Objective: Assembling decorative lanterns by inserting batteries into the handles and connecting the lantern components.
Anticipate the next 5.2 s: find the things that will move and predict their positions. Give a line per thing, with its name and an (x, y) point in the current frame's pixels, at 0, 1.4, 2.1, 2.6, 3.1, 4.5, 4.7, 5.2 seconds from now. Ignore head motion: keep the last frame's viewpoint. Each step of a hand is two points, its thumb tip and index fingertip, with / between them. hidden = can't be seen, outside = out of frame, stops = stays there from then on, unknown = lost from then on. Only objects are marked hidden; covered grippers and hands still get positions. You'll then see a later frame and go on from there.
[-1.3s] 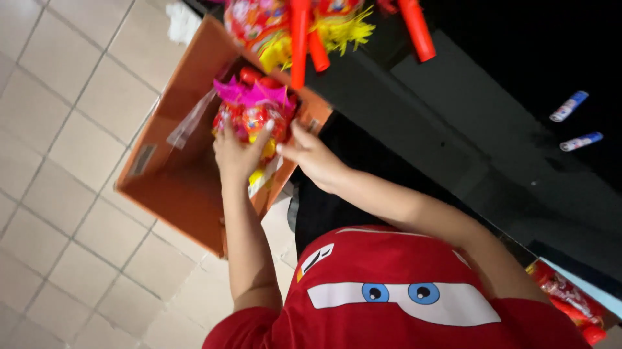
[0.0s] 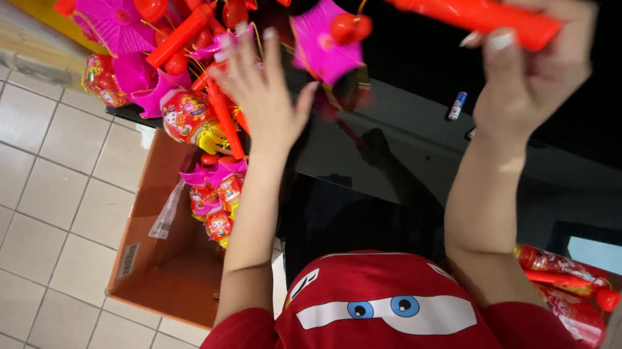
red toy lantern with pink roof, heart and stick handle: (335, 53) (434, 109) (444, 118) (488, 149) (450, 137) (512, 105) (510, 103) (513, 108)
left hand: (318, 79)/(269, 35) (467, 94)/(473, 72) (403, 43)/(397, 26) (426, 173)/(487, 78) (431, 143)/(463, 77) (513, 113)/(516, 99) (504, 115)/(515, 106) (507, 131)/(507, 135)
right hand: (504, 33)/(514, 8) outside outside outside (550, 139)/(555, 121) (474, 148)/(532, 112) (472, 149)/(542, 111) (464, 153)/(537, 114)

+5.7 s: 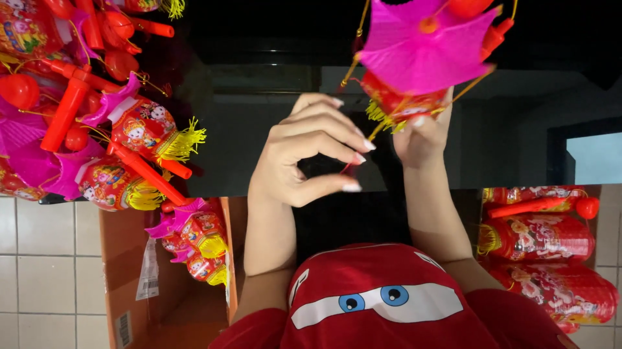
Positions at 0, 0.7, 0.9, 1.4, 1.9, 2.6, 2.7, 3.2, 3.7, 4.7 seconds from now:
red toy lantern with pink roof, heart and stick handle: (418, 63) (384, 55) (361, 50) (371, 46) (360, 43) (372, 48) (384, 46) (380, 48) (421, 84) (421, 108)
left hand: (361, 185)/(359, 162) (398, 102)/(358, 12) (366, 86)/(346, 2) (375, 70)/outside (360, 60)/(345, 12) (387, 78)/outside (401, 83)/(355, 1) (403, 91)/(347, 10) (433, 140)/(369, 39) (416, 167)/(390, 58)
right hand: (412, 115)/(432, 65) (451, 93)/(400, 44) (428, 84)/(409, 56) (387, 115)/(376, 145) (381, 141)/(380, 86) (364, 138)/(379, 53) (353, 126)/(370, 95) (381, 137)/(373, 146) (407, 136)/(439, 43) (396, 169)/(409, 74)

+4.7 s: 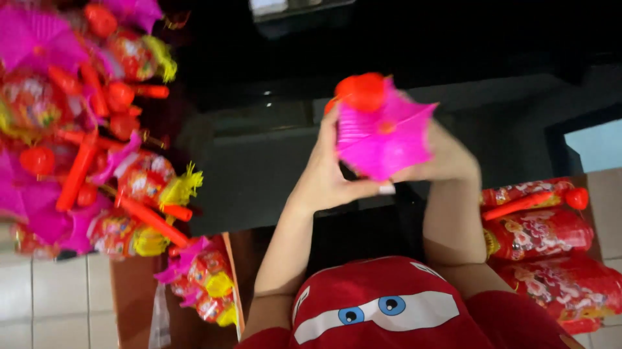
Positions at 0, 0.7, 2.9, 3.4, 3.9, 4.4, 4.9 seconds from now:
red toy lantern with pink roof, heart and stick handle: (381, 131) (332, 137) (355, 139) (352, 101) (338, 106) (319, 112) (301, 114)
left hand: (386, 183)/(347, 94) (377, 186)/(373, 102) (314, 138)/(366, 123) (330, 133)/(334, 130) (298, 144)/(267, 107) (318, 129)/(295, 86) (280, 120)/(297, 93)
right hand: (371, 186)/(368, 104) (384, 167)/(386, 131) (419, 27)/(413, 23) unknown

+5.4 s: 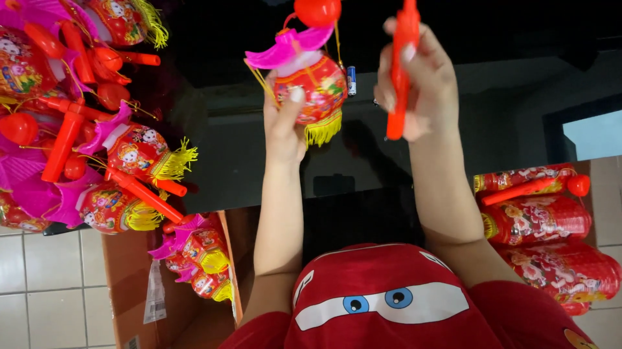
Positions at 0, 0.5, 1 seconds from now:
red toy lantern with pink roof, heart and stick handle: (305, 82) (302, 77) (292, 80)
left hand: (301, 94)/(291, 67) (318, 90)/(279, 53) (301, 97)/(266, 64)
right hand: (397, 56)/(386, 33) (346, 106)/(354, 103) (413, 75)/(408, 25)

